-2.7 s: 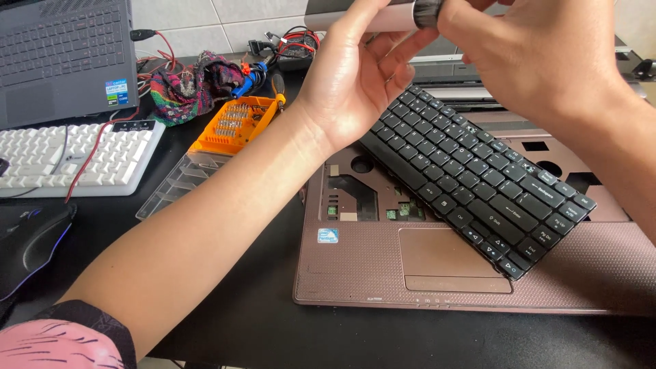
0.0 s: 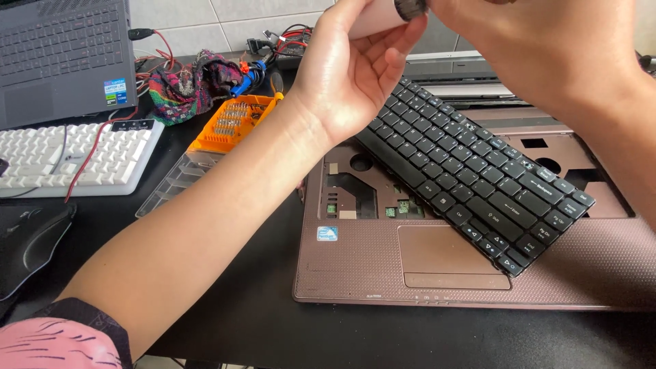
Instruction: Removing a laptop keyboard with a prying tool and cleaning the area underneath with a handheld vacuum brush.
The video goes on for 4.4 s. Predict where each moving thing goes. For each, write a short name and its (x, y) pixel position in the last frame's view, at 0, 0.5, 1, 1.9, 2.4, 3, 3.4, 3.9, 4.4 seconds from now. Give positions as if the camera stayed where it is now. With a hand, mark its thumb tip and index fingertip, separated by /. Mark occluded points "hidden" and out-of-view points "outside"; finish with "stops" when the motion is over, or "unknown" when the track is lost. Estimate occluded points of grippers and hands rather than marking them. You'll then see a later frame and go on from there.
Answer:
black laptop keyboard: (469, 172) (469, 172) (469, 172) (469, 172) (463, 171) (458, 147) (468, 142) (471, 126) (476, 104)
white and grey cleaning brush: (379, 14) (375, 13) (378, 13) (369, 48) (368, 45) (343, 24) (350, 15) (364, 16) (363, 10)
left hand: outside outside outside (393, 83)/(388, 76) (383, 83)/(370, 71) (368, 52)/(354, 40) (383, 31)/(373, 45) (387, 22)/(378, 43) (361, 4)/(333, 16)

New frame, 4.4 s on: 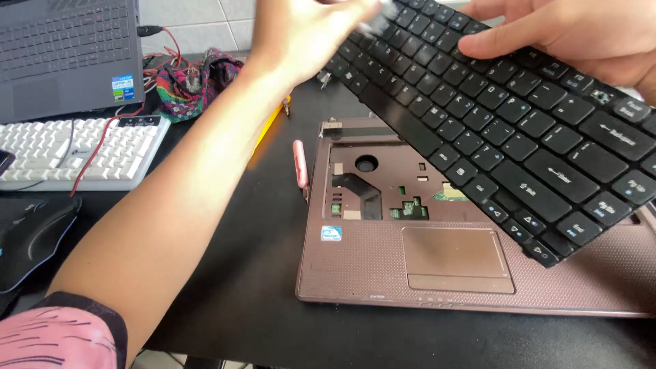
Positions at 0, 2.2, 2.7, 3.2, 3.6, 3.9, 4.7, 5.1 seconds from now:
black laptop keyboard: (482, 105) hidden hidden (477, 100) (479, 112) (471, 77) (470, 98) (480, 97)
white and grey cleaning brush: (371, 10) (464, 39) (507, 64) (468, 26) (469, 36) (421, 13) outside outside
left hand: (369, 5)/(341, 16) (495, 89)/(489, 59) (532, 122)/(516, 107) (509, 75)/(485, 62) (501, 82)/(489, 51) (451, 37)/(428, 48) outside/(404, 21) outside/(418, 37)

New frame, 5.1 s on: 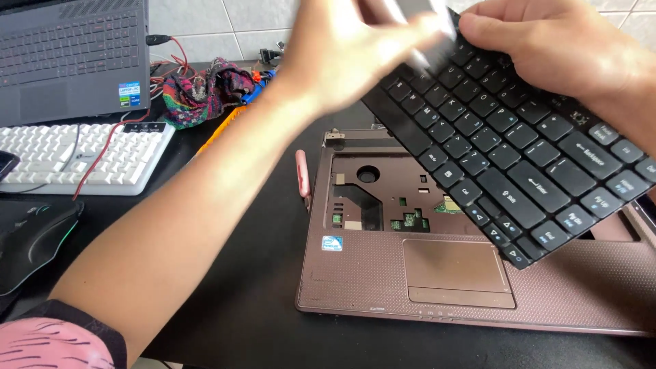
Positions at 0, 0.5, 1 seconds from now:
white and grey cleaning brush: (420, 16) (381, 19) (390, 25)
left hand: (446, 24)/(420, 57) (393, 6)/(368, 25) (391, 3)/(361, 25)
right hand: (466, 23)/(443, 50) (459, 35)/(449, 54) (457, 45)/(454, 61)

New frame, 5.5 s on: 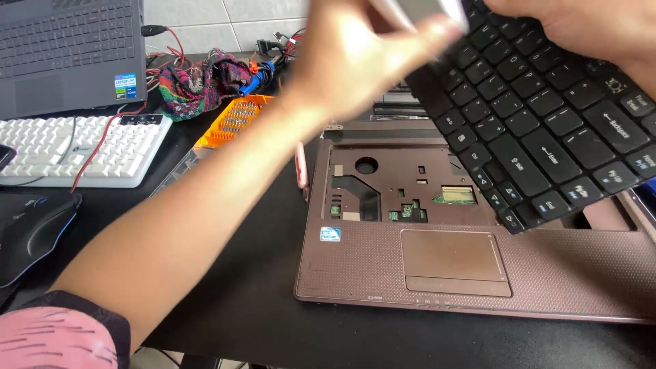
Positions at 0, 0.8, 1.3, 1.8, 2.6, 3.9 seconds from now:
black laptop keyboard: hidden (497, 96) (498, 100) (498, 102) (511, 115) (494, 118)
white and grey cleaning brush: (428, 14) (378, 9) (373, 12) (373, 2) (446, 27) (508, 82)
left hand: (450, 26)/(426, 34) outside/(374, 33) outside/(388, 5) outside/(382, 6) (480, 67)/(462, 50) (540, 137)/(530, 118)

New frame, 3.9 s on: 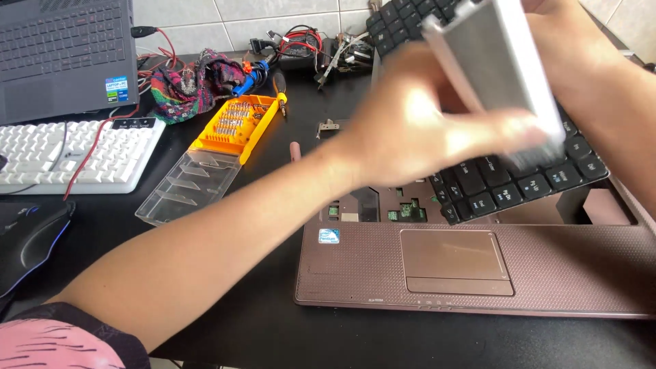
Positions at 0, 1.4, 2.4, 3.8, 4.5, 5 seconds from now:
black laptop keyboard: (487, 113) (484, 83) (490, 87) (514, 78) (501, 73) (499, 85)
white and grey cleaning brush: (497, 77) (425, 19) outside (427, 36) (366, 10) (371, 13)
left hand: (530, 132)/(521, 113) (459, 51)/(438, 36) (410, 11)/(383, 28) (444, 74)/(442, 49) (395, 25)/(371, 36) (396, 13)/(370, 18)
right hand: (465, 20)/(461, 27) (498, 6)/(517, 17) (488, 1)/(518, 19) (499, 5)/(508, 29) (493, 3)/(493, 31) (481, 3)/(481, 26)

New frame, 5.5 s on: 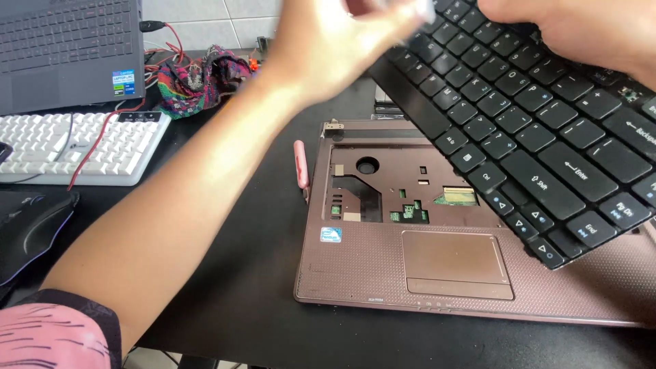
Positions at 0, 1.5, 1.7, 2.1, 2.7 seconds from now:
black laptop keyboard: (507, 100) (558, 101) (559, 115) (556, 124) (558, 165)
white and grey cleaning brush: (408, 8) (427, 4) (443, 24) (428, 23) (442, 47)
left hand: (440, 23)/(401, 46) (456, 53)/(445, 34) (471, 73)/(463, 55) (454, 75)/(445, 63) (463, 103)/(460, 79)
right hand: (491, 4)/(494, 31) outside (510, 9)/(476, 27) (511, 15)/(483, 33) (486, 65)/(468, 63)

